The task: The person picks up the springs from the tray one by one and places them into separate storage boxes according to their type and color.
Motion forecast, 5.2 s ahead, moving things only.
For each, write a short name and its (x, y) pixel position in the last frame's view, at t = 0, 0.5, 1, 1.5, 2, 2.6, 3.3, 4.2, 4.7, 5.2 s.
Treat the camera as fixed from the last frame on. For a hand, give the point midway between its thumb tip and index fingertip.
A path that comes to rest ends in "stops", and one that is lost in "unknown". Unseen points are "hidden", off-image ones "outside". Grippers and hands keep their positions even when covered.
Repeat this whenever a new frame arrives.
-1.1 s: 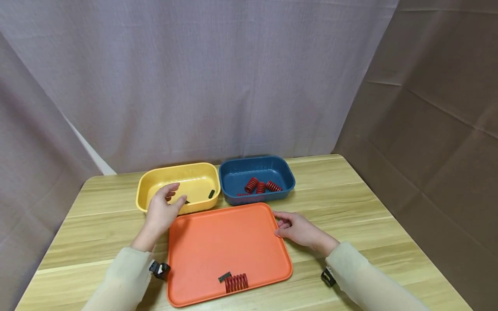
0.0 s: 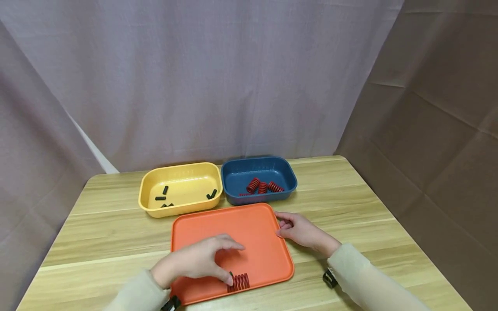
large red spring: (239, 282) (238, 282) (237, 282) (237, 279) (236, 254) (227, 212) (228, 191) (233, 185) stops
left hand: (248, 263) (251, 283) (249, 284) (248, 281) (248, 255) (239, 210) (240, 190) (244, 183) (246, 185) (247, 215)

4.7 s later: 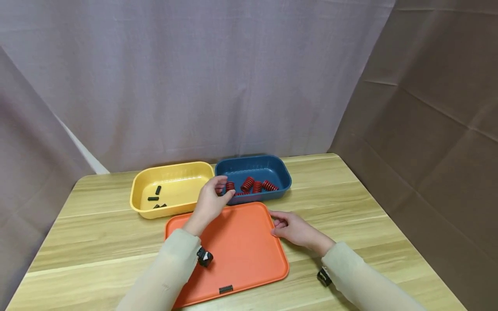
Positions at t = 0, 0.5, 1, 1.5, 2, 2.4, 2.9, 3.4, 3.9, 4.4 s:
small dark green spring: (226, 289) (226, 289) (226, 289) (221, 291) (223, 290) (223, 283) (203, 229) (173, 193) (179, 200) (179, 200)
left hand: (240, 184) (241, 215) (232, 271) (229, 285) (230, 285) (227, 280) (208, 230) (181, 198) (176, 191) (186, 202)

